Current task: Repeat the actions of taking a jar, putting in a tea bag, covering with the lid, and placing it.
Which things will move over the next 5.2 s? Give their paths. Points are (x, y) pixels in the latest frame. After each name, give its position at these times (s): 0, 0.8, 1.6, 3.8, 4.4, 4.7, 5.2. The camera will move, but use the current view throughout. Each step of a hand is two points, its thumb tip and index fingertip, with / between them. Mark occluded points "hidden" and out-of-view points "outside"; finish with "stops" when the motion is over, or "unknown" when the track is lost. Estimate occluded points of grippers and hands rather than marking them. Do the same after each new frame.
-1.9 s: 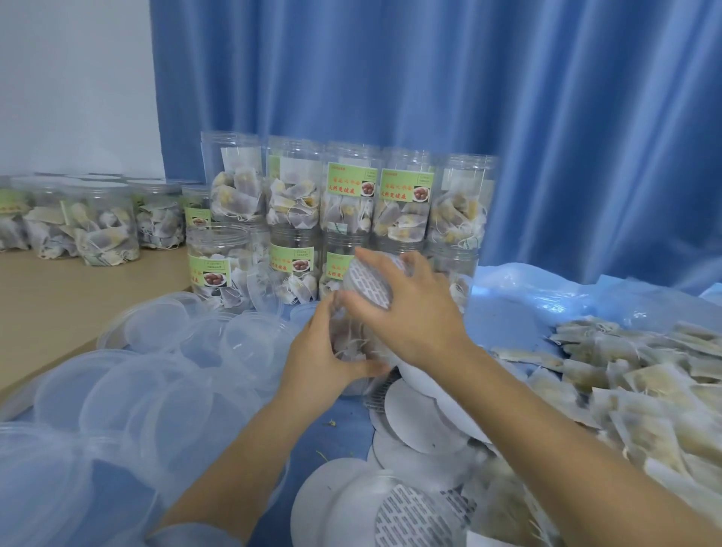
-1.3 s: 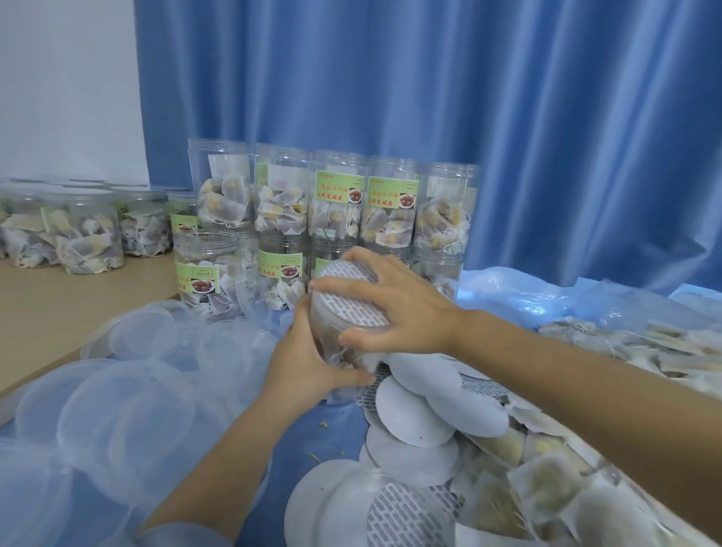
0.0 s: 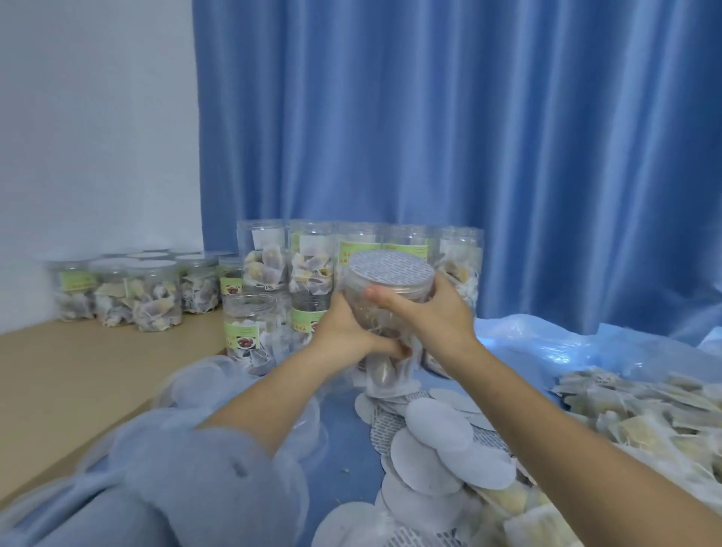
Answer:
clear tea jar with green label: (389, 325) (47, 405) (202, 293) stops
clear lid with patterned liner: (389, 272) (43, 331) (200, 265) stops
clear tea jar with green label: (250, 333) (250, 333) (250, 333) (231, 311) (360, 345) (362, 363) (383, 367)
left hand: (408, 358)/(376, 310) outside (146, 365)/(147, 331) (280, 354)/(276, 349) (389, 374)/(323, 349) (382, 378)/(328, 371) (391, 381)/(363, 368)
right hand: (366, 294)/(393, 266) outside (168, 333)/(174, 306) (253, 295)/(266, 284) (367, 350)/(379, 331) (388, 377)/(396, 351) (462, 383)/(468, 371)

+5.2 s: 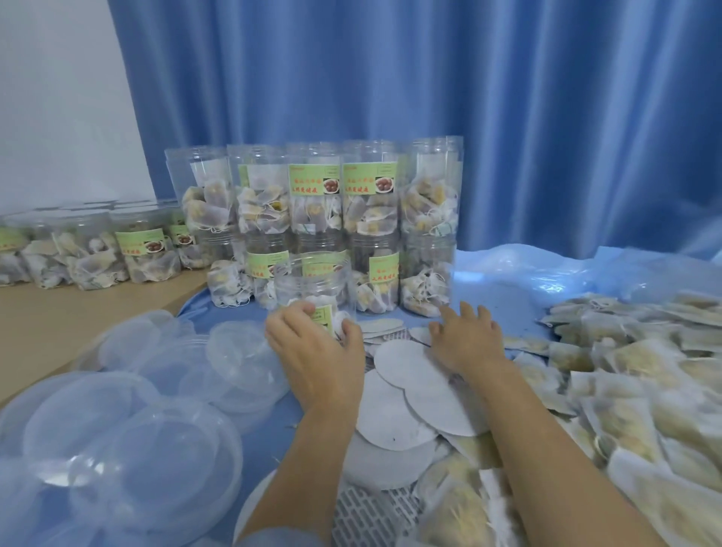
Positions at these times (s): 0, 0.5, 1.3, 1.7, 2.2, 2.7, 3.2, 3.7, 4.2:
clear tea jar with green label: (312, 302) (299, 314) (299, 314) (299, 314) (299, 314) (299, 314) (299, 314) (299, 314) (284, 306)
clear plastic lid: hidden hidden hidden hidden (297, 275) (325, 288) (343, 293) (340, 242) (303, 262)
round white seal liner: hidden hidden hidden hidden (323, 272) (331, 283) (343, 294) (340, 242) (303, 262)
left hand: (346, 322)/(310, 309) (373, 348)/(369, 329) (271, 331)/(246, 306) (268, 348)/(221, 310) (289, 271)/(269, 247) (297, 279)/(302, 272) (323, 279)/(312, 270) (293, 293)/(296, 306) (331, 321)/(283, 309)
right hand: (436, 319)/(444, 306) (459, 327)/(471, 344) (360, 318)/(385, 319) (361, 384)/(386, 342) (293, 273)/(329, 264) (324, 300)/(336, 248) (346, 282)/(345, 276) (351, 249)/(340, 219) (272, 295)/(297, 244)

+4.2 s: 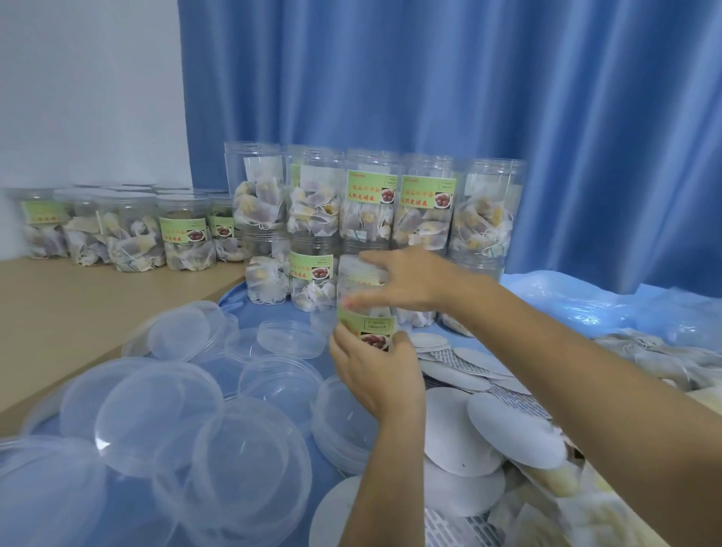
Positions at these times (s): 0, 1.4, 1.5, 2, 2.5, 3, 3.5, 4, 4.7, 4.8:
clear tea jar with green label: (368, 316) (441, 333) (438, 337) (437, 335) (452, 328) (474, 289) (250, 258) (2, 333) (223, 236) (223, 236)
clear plastic lid: (370, 271) (474, 331) (473, 336) (479, 331) (452, 280) (474, 255) (265, 202) (2, 259) (220, 202) (220, 202)
round white seal liner: (370, 271) (478, 332) (478, 334) (486, 327) (453, 278) (476, 253) (264, 196) outside (220, 200) (220, 200)
left hand: (393, 333)/(341, 315) (371, 306)/(372, 305) (372, 305)/(374, 306) (379, 304)/(383, 305) (404, 322)/(395, 292) (489, 352)/(483, 302) (232, 327)/(231, 235) outside (142, 288)/(140, 245) (163, 279)/(172, 242)
right hand: (342, 301)/(360, 251) (510, 404)/(490, 290) (492, 382)/(498, 288) (494, 356)/(509, 270) (479, 350)/(522, 273) (500, 299)/(555, 247) (158, 261)/(241, 189) outside (137, 267)/(163, 239) (154, 252)/(169, 234)

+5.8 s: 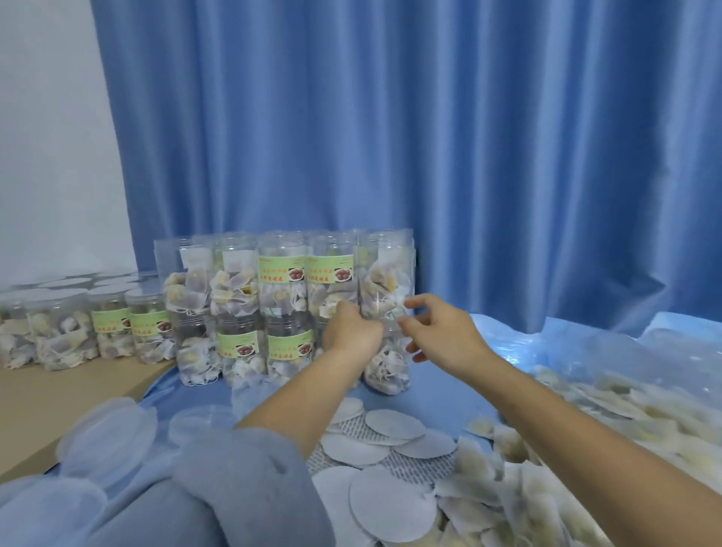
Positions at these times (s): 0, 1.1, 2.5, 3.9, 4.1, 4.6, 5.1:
clear jar of tea bags: (387, 276) (376, 259) (313, 428) (308, 447) (284, 448) stops
tea bag: hidden hidden outside (317, 433) (301, 431) (301, 431) hidden
round patterned seal liner: hidden hidden hidden (363, 486) (363, 488) (344, 465) (339, 425)
clear plastic lid: hidden hidden (232, 510) (232, 510) (232, 510) (220, 517) (273, 483)
left hand: (379, 322)/(361, 311) (374, 299)/(347, 266) (360, 473)/(276, 415) (308, 466)/(286, 439) (290, 498)/(268, 478) (268, 460)/(255, 459) (221, 444)/(213, 497)
right hand: (401, 316)/(401, 305) (366, 280)/(387, 238) outside (371, 477)/(398, 501) (358, 442)/(383, 465) (360, 426)/(374, 472) (361, 402)/(349, 406)

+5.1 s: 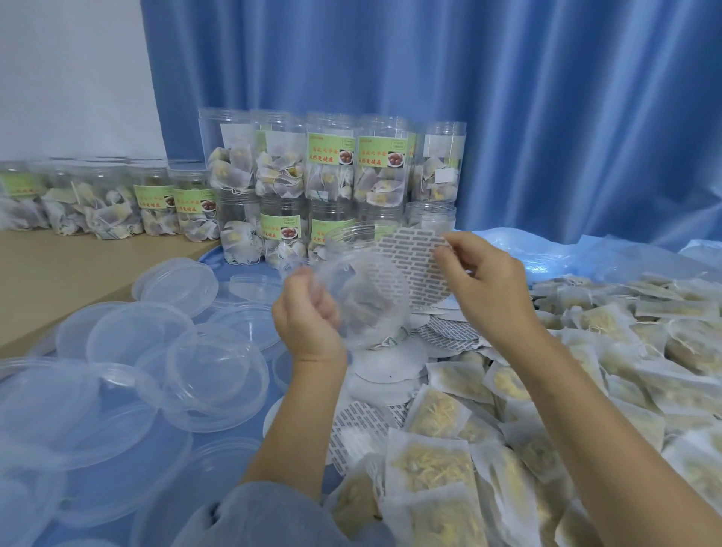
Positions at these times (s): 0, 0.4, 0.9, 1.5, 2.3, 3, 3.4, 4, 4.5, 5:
clear jar of tea bags: (363, 276) (363, 276) (363, 276) (363, 276) (371, 283) (377, 253) (367, 276) (376, 287) (372, 274) (368, 265)
round patterned seal liner: (413, 266) (378, 304) (377, 303) (402, 258) (379, 235) (439, 223) (426, 264) (426, 276) (430, 259) (393, 221)
clear plastic lid: (360, 299) (379, 310) (378, 303) (397, 257) (377, 236) (438, 223) (424, 264) (424, 276) (427, 260) (392, 224)
left hand: (311, 266)/(309, 303) (331, 245)/(345, 265) (329, 252)/(357, 272) (366, 255)/(394, 249) (393, 320)/(337, 260) (340, 256)/(334, 261) (332, 267)/(321, 273) (333, 270)/(332, 280) (334, 266)/(330, 270) (309, 263)/(350, 280)
right hand: (436, 246)/(424, 250) (390, 261)/(372, 288) (368, 295)/(375, 285) (364, 288)/(389, 215) (334, 235)/(347, 217) (413, 239)/(433, 184) (421, 315)/(416, 216) (442, 326)/(399, 237) (404, 284)/(418, 192) (385, 295)/(412, 195)

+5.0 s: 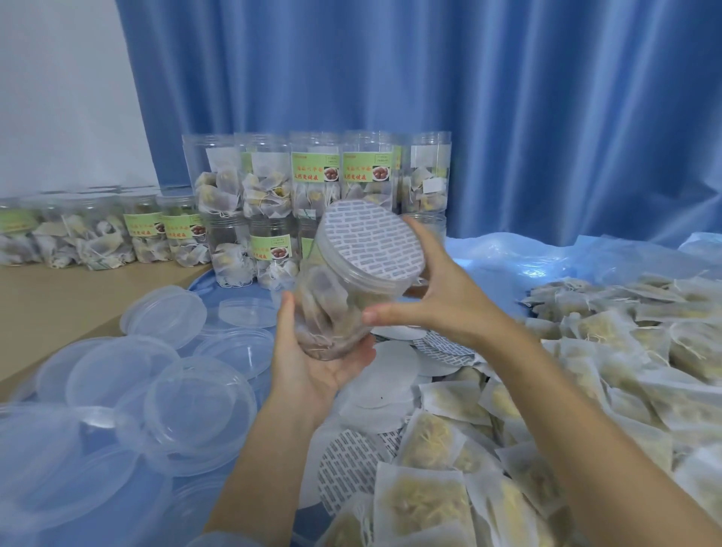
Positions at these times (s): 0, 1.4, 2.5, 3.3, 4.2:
clear jar of tea bags: (350, 288) outside outside hidden hidden
round patterned seal liner: (373, 240) outside outside hidden hidden
clear plastic lid: (371, 245) outside outside hidden hidden
clear jar of tea bags: (429, 228) (429, 228) (429, 228) (429, 228) (419, 251)
left hand: (291, 289)/(336, 302) outside outside (431, 239)/(426, 225) (381, 281)/(386, 280)
right hand: (363, 322)/(391, 213) outside outside (432, 231)/(423, 214) (422, 251)/(433, 239)

